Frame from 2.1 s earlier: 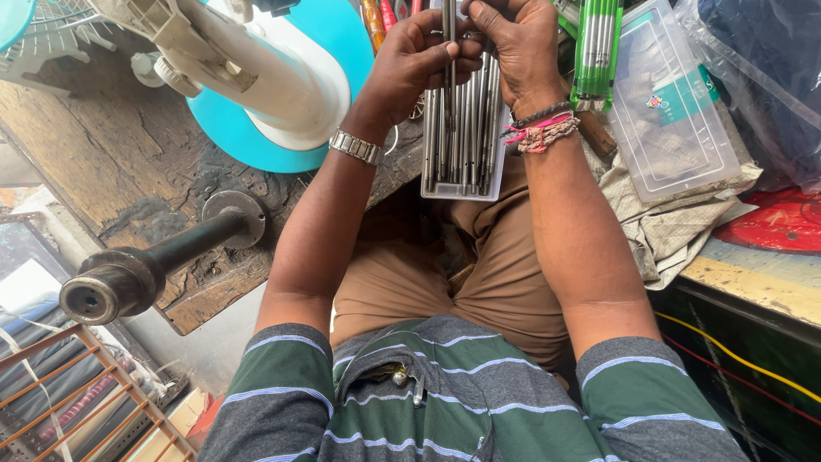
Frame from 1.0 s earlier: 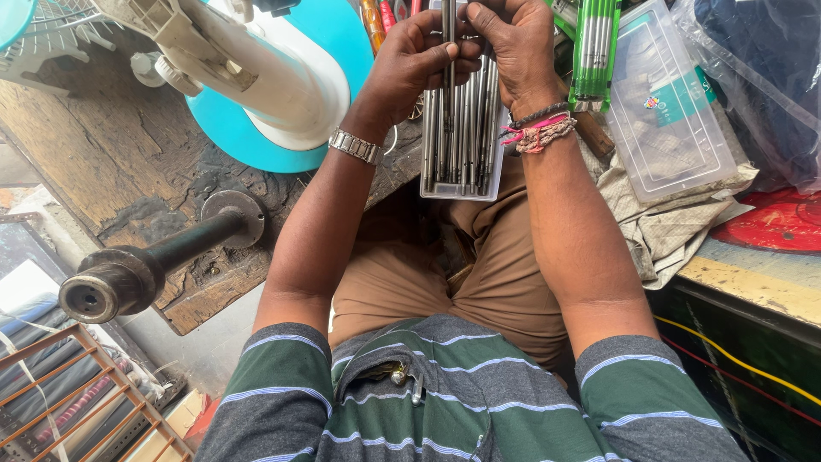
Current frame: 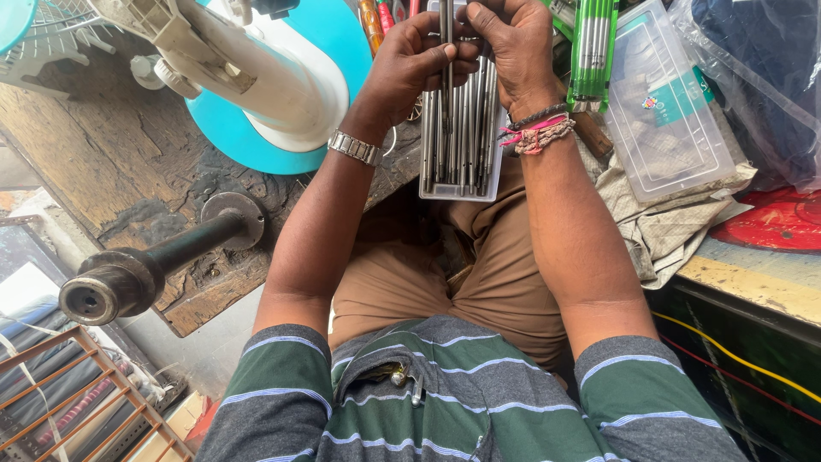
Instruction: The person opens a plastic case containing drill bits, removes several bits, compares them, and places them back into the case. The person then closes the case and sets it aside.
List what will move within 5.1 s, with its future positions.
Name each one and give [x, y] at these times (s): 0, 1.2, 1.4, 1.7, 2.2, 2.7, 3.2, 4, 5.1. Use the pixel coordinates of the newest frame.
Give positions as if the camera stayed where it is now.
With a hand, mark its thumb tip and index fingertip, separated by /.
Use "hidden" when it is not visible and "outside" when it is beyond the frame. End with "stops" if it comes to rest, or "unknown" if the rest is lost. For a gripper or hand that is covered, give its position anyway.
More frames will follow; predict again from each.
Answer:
long steel rod: [445, 49] [445, 50] [428, 37] [421, 28] [421, 28] [421, 31] [421, 30] [418, 30] [418, 21]
long steel rod: [450, 49] [450, 50] [433, 40] [427, 31] [426, 30] [426, 32] [426, 31] [423, 31] [423, 24]
left hand: [455, 45]/[462, 20] [451, 43]/[459, 23] [427, 8]/outside outside outside outside outside outside [415, 0]/outside
right hand: [473, 8]/[471, 7] [473, 9]/[471, 8] [470, 26]/[471, 22] [447, 84]/[450, 58] [433, 85]/[438, 64] [430, 89]/[435, 68] [432, 85]/[432, 66] [430, 88]/[432, 69] [424, 97]/[422, 90]

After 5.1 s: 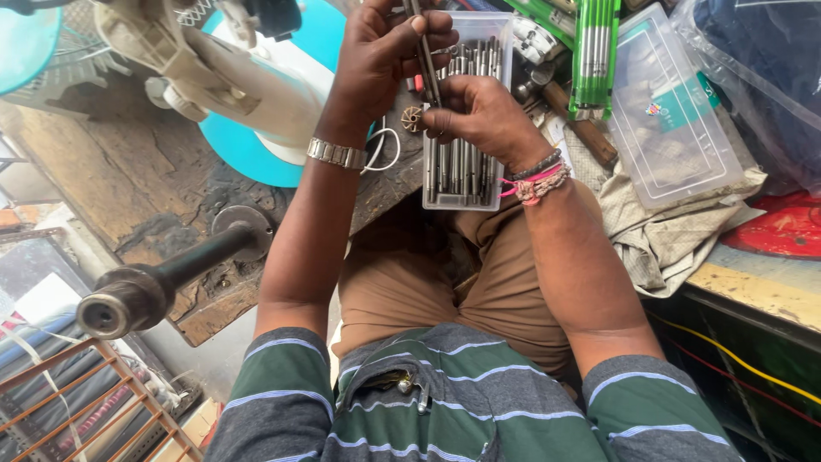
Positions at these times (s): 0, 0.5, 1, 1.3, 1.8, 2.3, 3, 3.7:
long steel rod: [422, 41] [405, 22] [406, 83] [406, 118] [407, 179] [389, 217] [379, 203] [381, 194]
long steel rod: [427, 44] [473, 13] [520, 8] hidden hidden hidden hidden hidden
green packet of steel bits: [594, 56] [594, 56] [594, 56] [594, 56] [594, 56] [594, 56] [580, 67] [596, 38]
left hand: [419, 22]/outside outside outside [422, 162]/[414, 133] [404, 206]/[414, 191] [385, 211]/[394, 195] [375, 193]/[375, 189] [379, 185]/[388, 180]
right hand: [430, 113]/[427, 106] [487, 45]/[472, 56] [523, 27]/[506, 29] [513, 59]/[506, 49] [532, 115]/[538, 105] [573, 116]/[575, 112] [571, 131]/[581, 97] [571, 65]/[602, 34]

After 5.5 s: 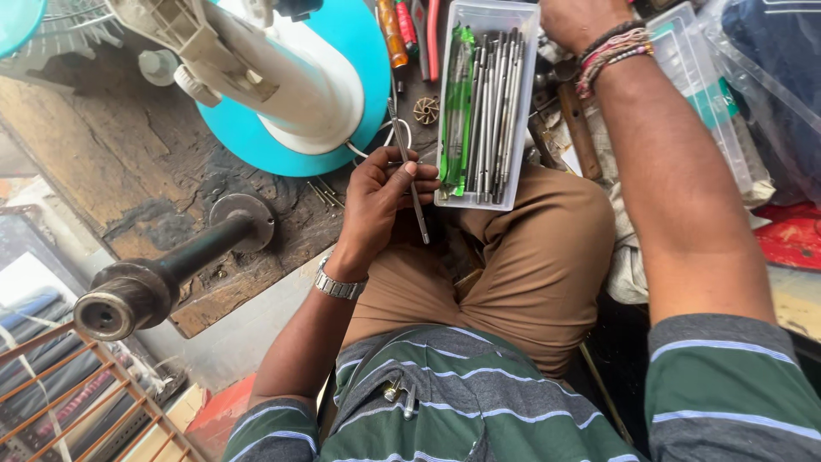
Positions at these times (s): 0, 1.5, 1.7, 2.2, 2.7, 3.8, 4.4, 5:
clear plastic lid: [699, 103] [699, 103] [699, 103] [699, 103] [699, 103] [501, 91] stops
long steel rod: [408, 171] [423, 164] [426, 163] [427, 170] [417, 173] [429, 94] [449, 68] [443, 45]
white printed pouch: [552, 45] [601, 9] [574, 20] [481, 74] [475, 46] [499, 43] stops
left hand: [411, 163]/[416, 158] [427, 158]/[433, 154] [430, 158]/[436, 153] [431, 159]/[437, 153] [423, 163]/[429, 158] [430, 110]/[447, 116] [467, 90]/[447, 103] [472, 67]/[453, 65]
right hand: [541, 12]/[551, 10] [594, 15]/outside [584, 22]/outside [490, 47]/[504, 13] [474, 78]/[475, 22] [461, 148]/[504, 91] [440, 193]/[475, 110] [439, 194]/[468, 119]

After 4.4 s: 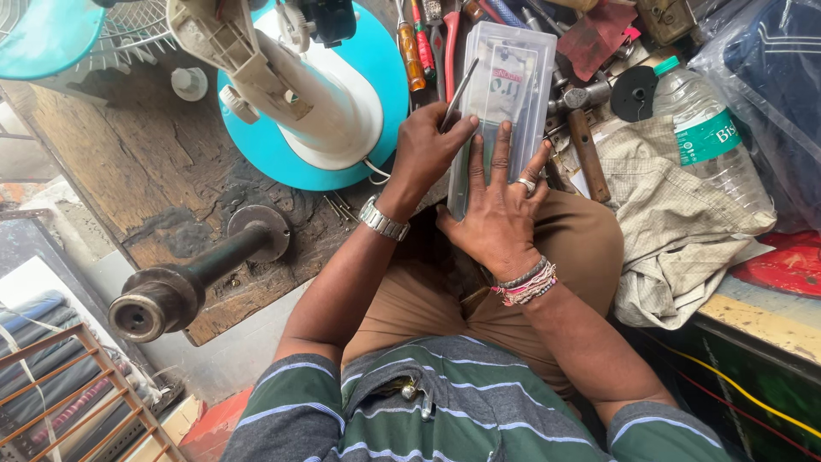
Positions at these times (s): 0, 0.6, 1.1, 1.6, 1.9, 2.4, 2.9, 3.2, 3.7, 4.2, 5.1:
clear plastic lid: [503, 118] [505, 112] [511, 116] [510, 111] [499, 111] [498, 110] [499, 115] [495, 107] [486, 157] stops
long steel rod: [458, 96] [453, 75] [470, 18] [481, 1] outside outside outside outside [496, 115] hidden hidden
wooden-handled hammer: [584, 141] [584, 141] [584, 141] [584, 141] [584, 141] [584, 141] [584, 141] [584, 141] [568, 130] [623, 105] [94, 408]
left hand: [474, 117]/[454, 128] [479, 96]/[461, 94] [493, 47]/[471, 33] [508, 9]/[485, 10] [496, 2]/[471, 15] outside/[473, 6] outside/[474, 13] outside [495, 134]/[478, 103] [236, 281]/[249, 244] [38, 302]/[42, 265]
right hand: [446, 212]/[482, 135] [445, 214]/[474, 144] [439, 215]/[476, 140] [504, 119]/[556, 72] [535, 53]/[544, 63] [541, 32]/[549, 27] outside/[532, 16] outside/[535, 4] [563, 159]/[585, 128] [625, 110]/[646, 95] [272, 302]/[193, 257]

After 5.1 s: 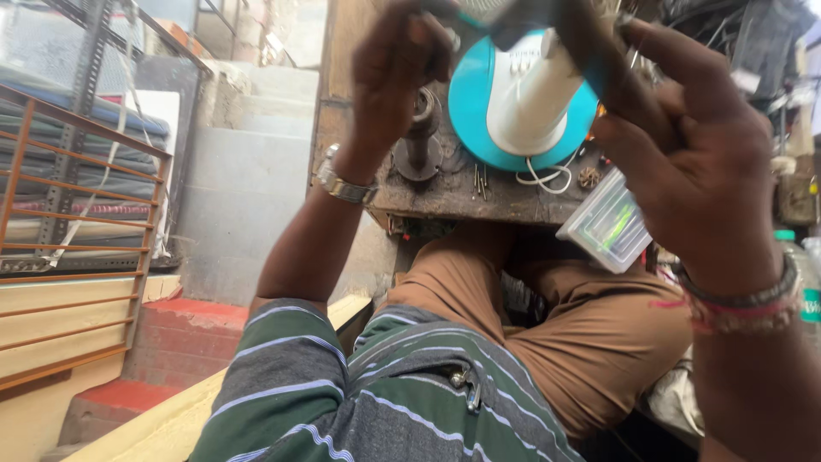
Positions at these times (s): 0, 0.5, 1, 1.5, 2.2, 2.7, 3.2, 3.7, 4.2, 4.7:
long steel rod: hidden outside outside [427, 3] [419, 17] [424, 6] outside outside [414, 7] outside
left hand: [411, 31]/[435, 12] [426, 26]/[454, 7] [423, 29]/[449, 11] [424, 34]/[449, 16] [420, 53]/[444, 35] [426, 33]/[450, 20] [426, 32]/[453, 18] [426, 34]/[452, 21] [423, 38]/[446, 27] [424, 41]/[450, 32]
right hand: [609, 123]/[647, 42] [598, 7]/outside outside outside outside/[585, 18] [582, 8]/[619, 65] [594, 12]/[603, 25] [572, 9]/[595, 5] outside outside

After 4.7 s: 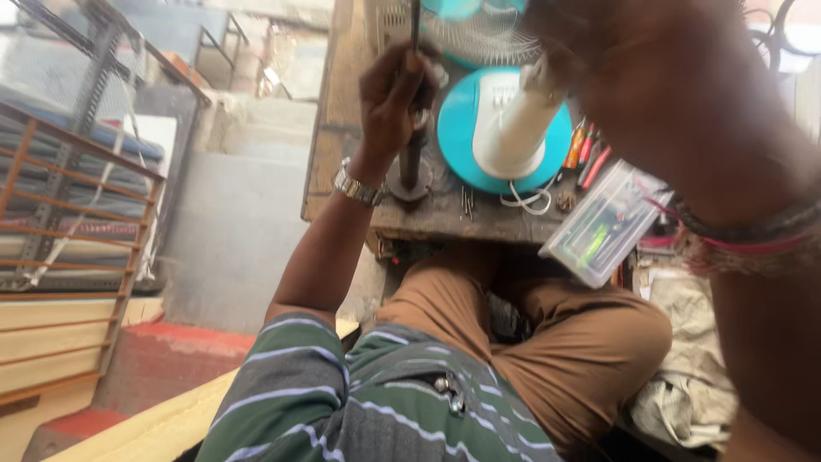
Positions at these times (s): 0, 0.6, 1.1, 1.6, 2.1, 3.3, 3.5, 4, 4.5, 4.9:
clear plastic case: [604, 223] [604, 223] [604, 223] [604, 223] [604, 223] [727, 161] [712, 173] [715, 207] [691, 255] [706, 294]
clear plastic lid: [608, 219] [608, 219] [608, 219] [608, 219] [608, 219] [736, 156] [721, 169] [722, 205] [699, 254] [713, 293]
long steel rod: [416, 28] [414, 79] [381, 78] [338, 67] [325, 65] [318, 111] [286, 138] [312, 126] [351, 99] [350, 84]
wooden-handled hammer: hidden [551, 87] [514, 228] [521, 242] [494, 233] [480, 233] stops
left hand: [407, 65]/[430, 57] [425, 113]/[423, 87] [415, 144]/[403, 99] [410, 125]/[396, 106] [401, 125]/[386, 105] [369, 112]/[344, 93] [316, 128]/[324, 111] [352, 123]/[338, 102] [396, 103]/[374, 86] [400, 106]/[386, 90]
right hand: [558, 21]/[564, 7] [556, 140]/[580, 98] [512, 257]/[527, 235] [528, 264]/[540, 253] [505, 253]/[502, 259] [677, 247]/[652, 250] [708, 261]/[678, 258] [667, 279]/[746, 238] [621, 286]/[677, 232] [567, 266]/[603, 237]

